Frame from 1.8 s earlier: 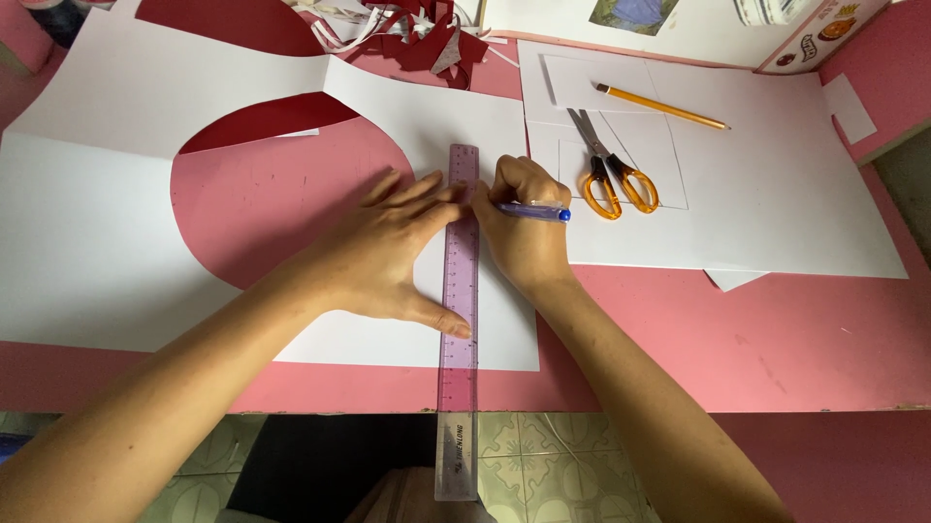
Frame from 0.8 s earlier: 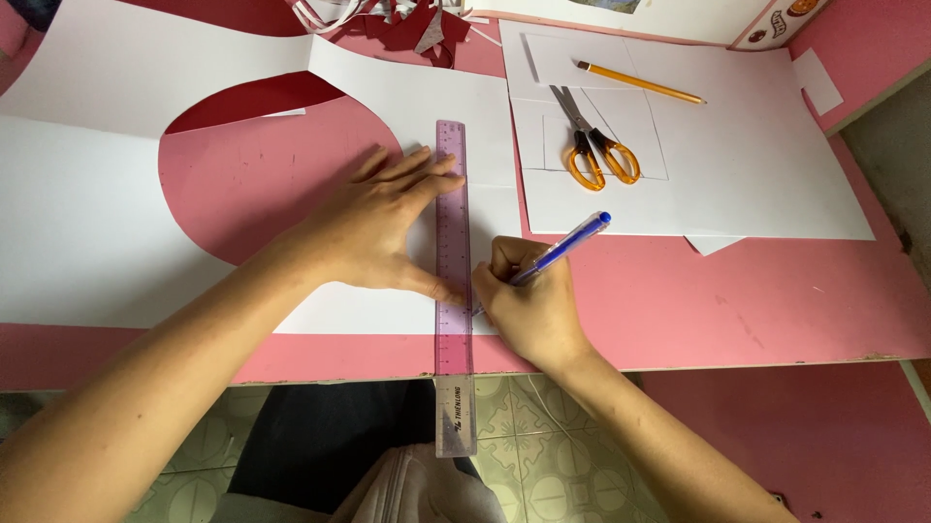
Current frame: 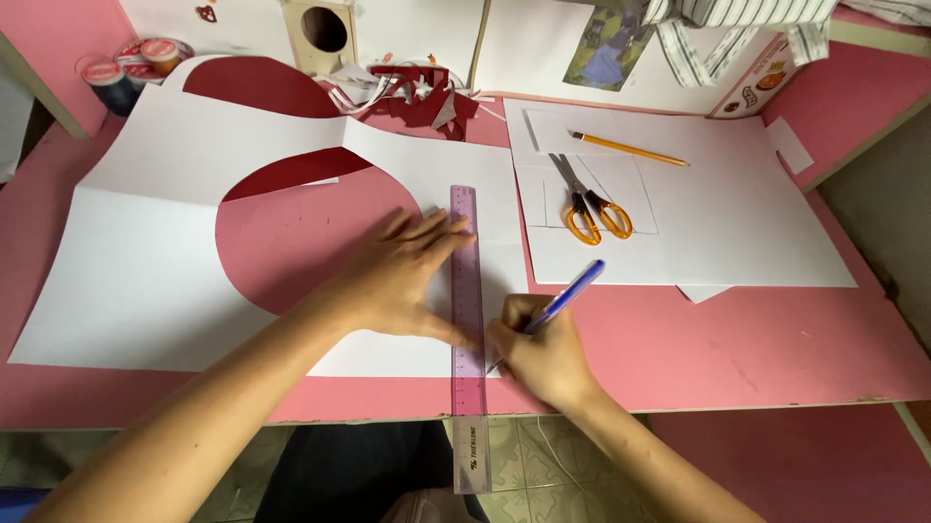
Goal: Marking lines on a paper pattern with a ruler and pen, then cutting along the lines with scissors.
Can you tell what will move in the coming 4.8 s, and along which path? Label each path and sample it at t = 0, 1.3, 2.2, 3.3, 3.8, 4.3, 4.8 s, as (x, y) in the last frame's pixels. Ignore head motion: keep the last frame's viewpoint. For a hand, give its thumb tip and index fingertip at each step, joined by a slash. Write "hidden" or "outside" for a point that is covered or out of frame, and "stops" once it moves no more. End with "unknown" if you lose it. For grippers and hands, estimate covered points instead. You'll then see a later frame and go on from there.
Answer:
translucent purple ruler: (467, 334) (456, 283) (455, 266) (447, 263) (456, 263) stops
blue ballpoint pen: (550, 312) (566, 157) (539, 161) (559, 138) (542, 166) stops
white paper sheet with oval cutout: (499, 240) (490, 267) (485, 273) (477, 272) stops
left hand: (473, 354)/(472, 244) (455, 353)/(473, 237) (457, 290)/(471, 188) (450, 288)/(465, 182) (457, 300)/(467, 188) stops
right hand: (495, 337)/(513, 350) (565, 114)/(521, 142) (495, 152)/(509, 166) (548, 93)/(529, 122) (495, 157)/(512, 171) stops

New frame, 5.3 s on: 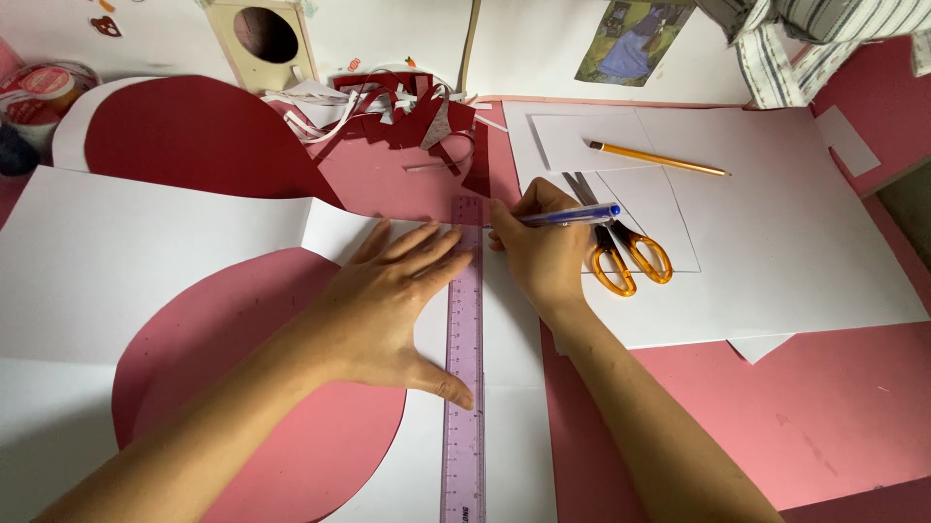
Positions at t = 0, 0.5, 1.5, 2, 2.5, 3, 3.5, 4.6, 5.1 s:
translucent purple ruler: (464, 360) (463, 375) (460, 388) (461, 376) (423, 366) (422, 355) (415, 378) (735, 259) (625, 252)
blue ballpoint pen: (559, 216) (519, 206) (543, 254) (565, 194) (716, 230) (715, 222) (739, 215) (770, 210) (770, 210)
small dark red scrap: (479, 167) (479, 167) (479, 167) (479, 167) (479, 167) (479, 167) (479, 167) (480, 164) (497, 185)
left hand: (467, 410)/(470, 254) (469, 417)/(472, 258) (472, 417)/(465, 261) (472, 415)/(466, 251) (456, 386)/(403, 305) (444, 398)/(390, 371) (441, 377)/(413, 340) (494, 162)/(485, 160) (530, 172)/(512, 175)
right hand: (497, 205)/(516, 227) (495, 215)/(503, 226) (489, 297)/(498, 306) (505, 183)/(508, 204) (770, 204)/(732, 212) (786, 222)/(742, 217) (806, 220)/(784, 225) (790, 208)/(712, 197) (645, 183)/(634, 216)

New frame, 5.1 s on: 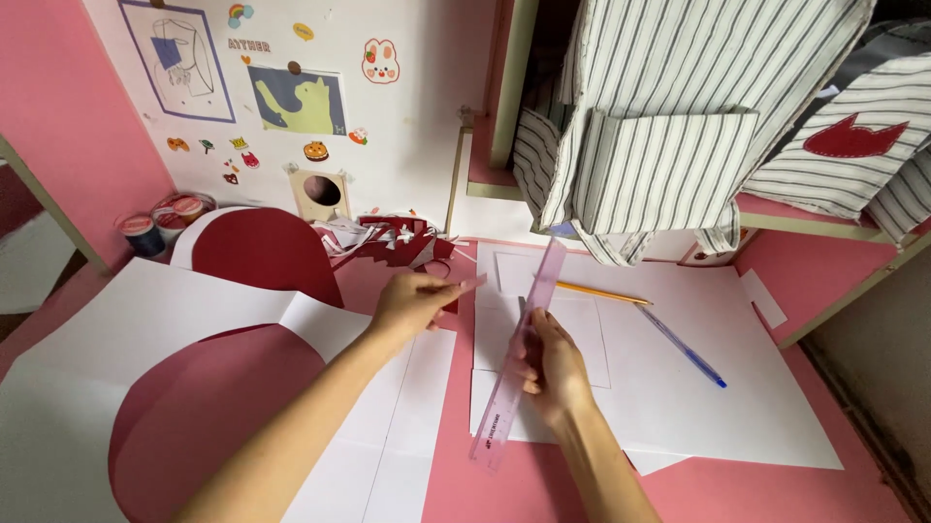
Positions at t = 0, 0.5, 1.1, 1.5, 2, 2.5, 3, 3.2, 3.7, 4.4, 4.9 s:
translucent purple ruler: (519, 353) (596, 323) (464, 375) (459, 379) (512, 367) (620, 349) (647, 342) (659, 341) (651, 346) stops
white paper sheet with oval cutout: (364, 450) (364, 450) (364, 450) (364, 450) (364, 450) (364, 450) (364, 450) (334, 455) (287, 489) outside (222, 306)
orange-handled scissors: (524, 312) (524, 312) (524, 312) (524, 312) (524, 312) (524, 312) (524, 312) (524, 312) (536, 345) (523, 360) (393, 338)
small dark red scrap: (452, 298) (503, 420) (449, 310) (412, 276) (508, 401) (468, 317) (411, 248) (411, 248) (411, 248) (411, 248) hidden
left hand: (460, 290)/(453, 291) (521, 407)/(519, 399) (447, 296)/(447, 292) (396, 263)/(397, 267) (503, 383)/(503, 381) (468, 309)/(454, 317) (354, 396)/(323, 330) (369, 441)/(340, 340) (327, 457)/(301, 374) (259, 511)/(245, 437) (289, 354)/(300, 292)
right hand: (536, 306)/(526, 327) (616, 319)/(582, 333) (465, 354)/(483, 391) (449, 363)/(476, 400) (505, 328)/(503, 377) (649, 338)/(626, 340) (620, 333)/(654, 339) (608, 357)/(683, 334) (556, 369)/(565, 349) (527, 387)/(550, 363) (353, 382)/(368, 337)

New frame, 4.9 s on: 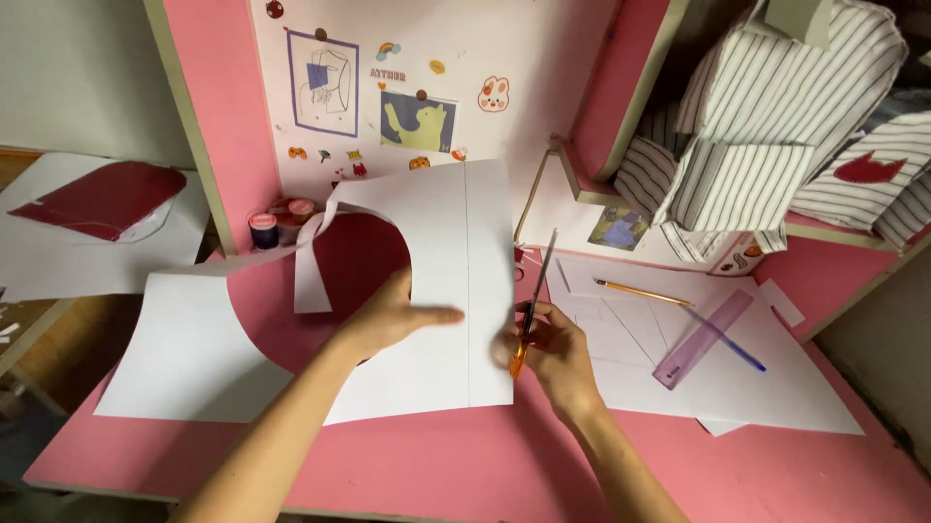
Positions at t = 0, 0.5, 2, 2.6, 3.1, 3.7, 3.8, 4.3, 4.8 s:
white paper sheet with oval cutout: (444, 270) (431, 214) (384, 172) (387, 177) stops
orange-handled scissors: (529, 312) (545, 290) (486, 330) stops
left hand: (467, 317)/(459, 272) (455, 294)/(403, 280) (421, 259)/(420, 239) (420, 260)/(418, 238) (420, 261)/(418, 234) stops
right hand: (505, 345)/(512, 310) (527, 297)/(527, 286) (481, 349)/(464, 319) (479, 349)/(463, 317) (477, 358)/(471, 318) (475, 366)/(474, 324) stops

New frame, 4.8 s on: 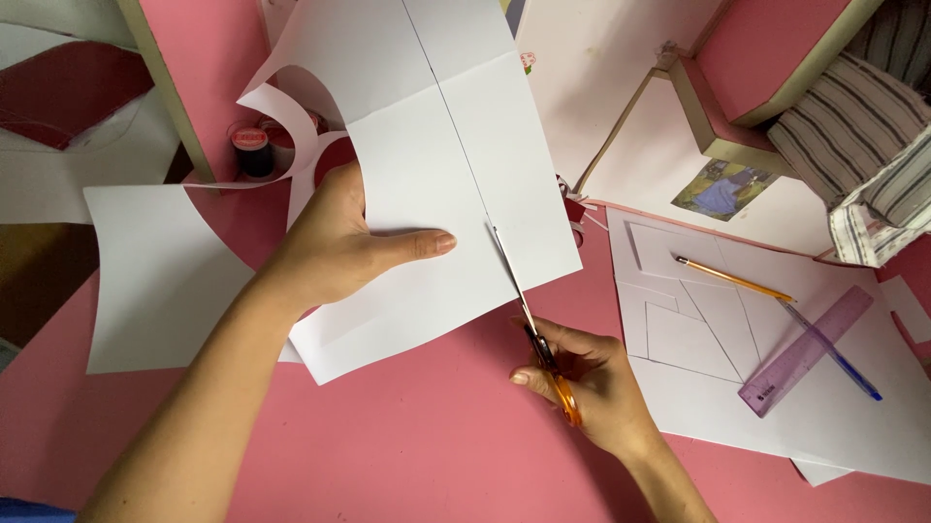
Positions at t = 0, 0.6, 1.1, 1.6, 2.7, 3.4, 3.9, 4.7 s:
white paper sheet with oval cutout: (410, 99) (411, 99) (453, 140) (454, 140) (467, 169) (471, 173) (471, 173) (442, 167)
orange-handled scissors: (535, 334) (533, 330) (546, 338) (544, 337) (555, 341) (551, 336) (551, 334) (577, 350)
left hand: (454, 242)/(458, 184) (455, 242)/(458, 185) (486, 275)/(495, 222) (489, 273)/(491, 231) (480, 254)/(466, 185) (482, 258)/(465, 203) (482, 260)/(461, 207) (461, 226)/(439, 159)
right hand: (515, 378)/(515, 321) (510, 375)/(513, 321) (530, 369)/(521, 329) (526, 364)/(520, 327) (549, 380)/(575, 395) (554, 385)/(577, 389) (558, 388)/(581, 394) (585, 370)/(576, 343)

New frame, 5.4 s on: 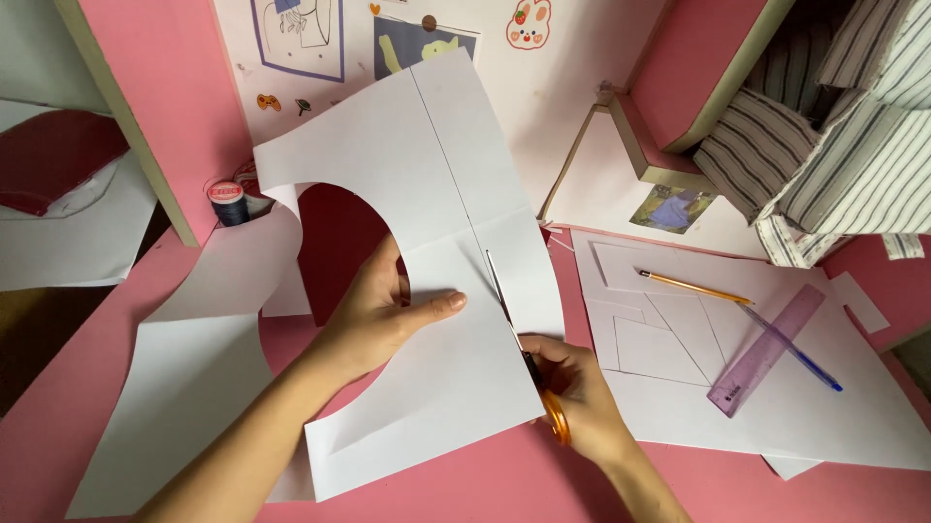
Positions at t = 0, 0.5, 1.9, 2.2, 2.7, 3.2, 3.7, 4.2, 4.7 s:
white paper sheet with oval cutout: (448, 238) (457, 247) (454, 247) (454, 247) (453, 247) (461, 268) (473, 274) stops
left hand: (460, 300)/(445, 247) (468, 310)/(452, 253) (467, 308)/(454, 253) (467, 309)/(455, 253) (467, 307)/(452, 255) (450, 280)/(417, 269) (462, 290)/(436, 276) (462, 288)/(441, 270) (458, 283)/(442, 259)
right hand: (502, 388)/(491, 347) (505, 392)/(490, 344) (511, 393)/(484, 343) (518, 399)/(484, 343) (515, 390)/(487, 337) (500, 395)/(488, 346) (490, 388)/(477, 348) (506, 392)/(478, 347) (507, 395)/(485, 341)

